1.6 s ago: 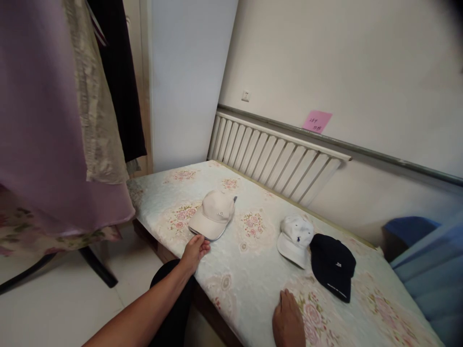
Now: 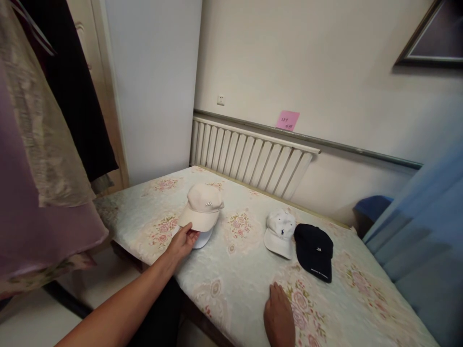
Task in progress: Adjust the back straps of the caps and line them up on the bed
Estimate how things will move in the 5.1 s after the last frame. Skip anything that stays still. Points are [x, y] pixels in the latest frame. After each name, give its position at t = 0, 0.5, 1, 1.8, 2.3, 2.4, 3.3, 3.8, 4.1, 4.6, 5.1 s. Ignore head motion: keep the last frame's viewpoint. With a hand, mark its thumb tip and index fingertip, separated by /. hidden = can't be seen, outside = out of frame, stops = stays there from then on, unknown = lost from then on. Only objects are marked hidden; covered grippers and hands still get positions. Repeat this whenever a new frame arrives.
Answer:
beige baseball cap: [203, 206] [228, 225] [239, 264] [241, 270] stops
left hand: [194, 224]/[191, 221] [213, 248]/[211, 241] [226, 289]/[224, 279] [225, 292]/[230, 292] stops

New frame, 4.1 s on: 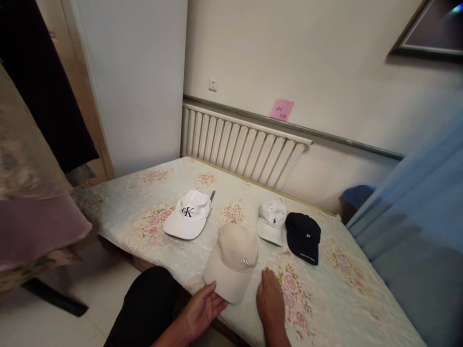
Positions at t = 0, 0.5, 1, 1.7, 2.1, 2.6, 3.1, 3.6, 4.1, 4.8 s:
beige baseball cap: [234, 260] [233, 260] [233, 260] [234, 252] [239, 229] [237, 223] [241, 226] [247, 234] [243, 257] [239, 255]
left hand: [217, 282]/[223, 281] [218, 281]/[222, 281] [218, 282]/[222, 281] [222, 263]/[225, 258] [228, 242]/[230, 236] [225, 236]/[228, 230] [227, 239]/[231, 233] [224, 236]/[234, 235] [226, 242]/[235, 234] [223, 236]/[229, 231]
right hand: [265, 285]/[264, 272] [265, 285]/[264, 271] [265, 285]/[264, 272] [264, 284]/[264, 271] [264, 283]/[264, 271] [263, 282]/[264, 271] [258, 237]/[256, 235] [258, 243]/[261, 236] [263, 260]/[261, 253] [258, 280]/[254, 273]

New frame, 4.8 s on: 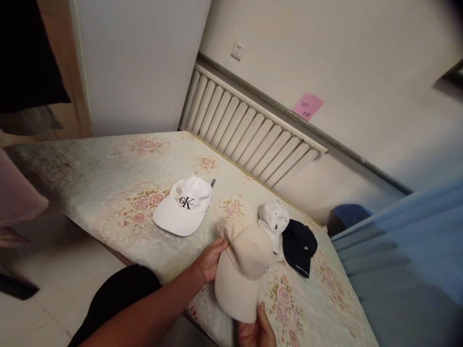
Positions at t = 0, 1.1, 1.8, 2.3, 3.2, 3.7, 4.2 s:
beige baseball cap: [245, 267] [250, 269] [258, 272] [260, 276] [264, 281] [267, 285] [278, 278]
left hand: [230, 243]/[236, 236] [226, 236]/[233, 233] [233, 248]/[239, 245] [238, 258]/[243, 254] [241, 263]/[244, 262] [246, 276]/[248, 278] [243, 269]/[240, 276]
right hand: [264, 300]/[256, 288] [270, 309]/[272, 291] [292, 312]/[291, 294] [259, 304]/[254, 295] [273, 305]/[270, 286] [240, 285]/[251, 274] [269, 284]/[273, 279]

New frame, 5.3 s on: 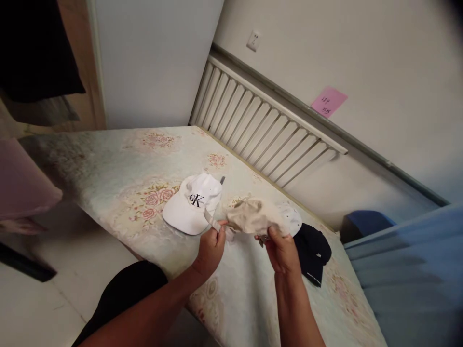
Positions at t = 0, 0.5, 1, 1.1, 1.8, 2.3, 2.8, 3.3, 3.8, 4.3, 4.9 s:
beige baseball cap: [255, 216] [256, 227] [232, 232] [223, 229] [220, 230] [218, 228] [218, 228] [218, 227] [217, 226] [217, 225] [218, 221]
left hand: [222, 228]/[227, 224] [238, 259]/[249, 258] [249, 275]/[252, 281] [248, 275]/[249, 282] [249, 274]/[249, 276] [250, 275]/[245, 280] [249, 270]/[245, 275] [244, 257]/[241, 265] [240, 250]/[237, 263] [234, 252]/[238, 252] [228, 233]/[228, 239]
right hand: [270, 227]/[272, 217] [267, 240]/[265, 235] [260, 244]/[258, 242] [256, 245]/[255, 244] [247, 243]/[247, 242] [225, 235]/[227, 234] [235, 232]/[237, 236] [238, 235]/[240, 226] [246, 235]/[239, 231] [241, 236]/[242, 235] [241, 235]/[240, 237]

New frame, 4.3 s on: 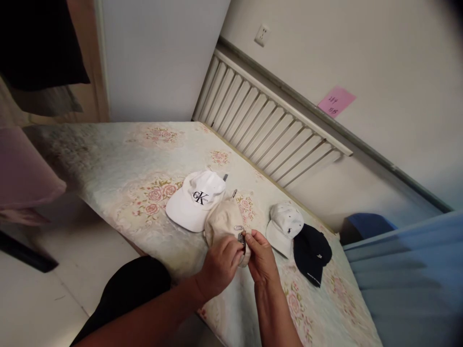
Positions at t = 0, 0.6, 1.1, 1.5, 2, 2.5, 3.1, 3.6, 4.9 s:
left hand: [239, 251]/[243, 251] [232, 231]/[232, 237] [232, 227]/[228, 235] [232, 228]/[228, 235] [231, 228]/[228, 235] [232, 229]/[228, 236] [233, 230]/[229, 238] stops
right hand: [246, 234]/[247, 234] [246, 234]/[244, 236] [239, 246]/[237, 251] [237, 245]/[234, 251] [236, 244]/[232, 251] [237, 244]/[232, 250] [237, 243]/[234, 247] [239, 242]/[237, 246] [236, 244]/[232, 247]

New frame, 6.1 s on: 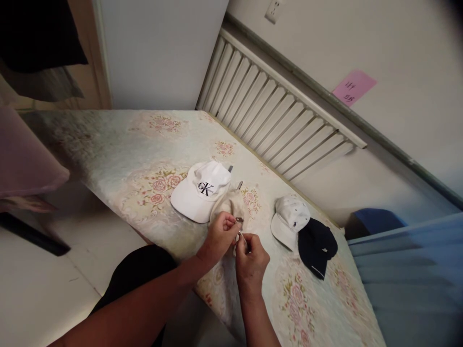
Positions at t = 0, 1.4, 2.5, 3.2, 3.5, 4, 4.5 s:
left hand: [241, 223]/[235, 222] [242, 225]/[236, 222] [244, 230]/[239, 225] [243, 229]/[239, 235] [241, 229]/[237, 237] [233, 221]/[232, 228] [237, 222]/[235, 228]
right hand: [242, 238]/[239, 241] [240, 236]/[236, 242] [240, 237]/[237, 246] [243, 238]/[245, 230] [242, 239]/[243, 231] [237, 240]/[240, 234] [241, 231]/[239, 227]

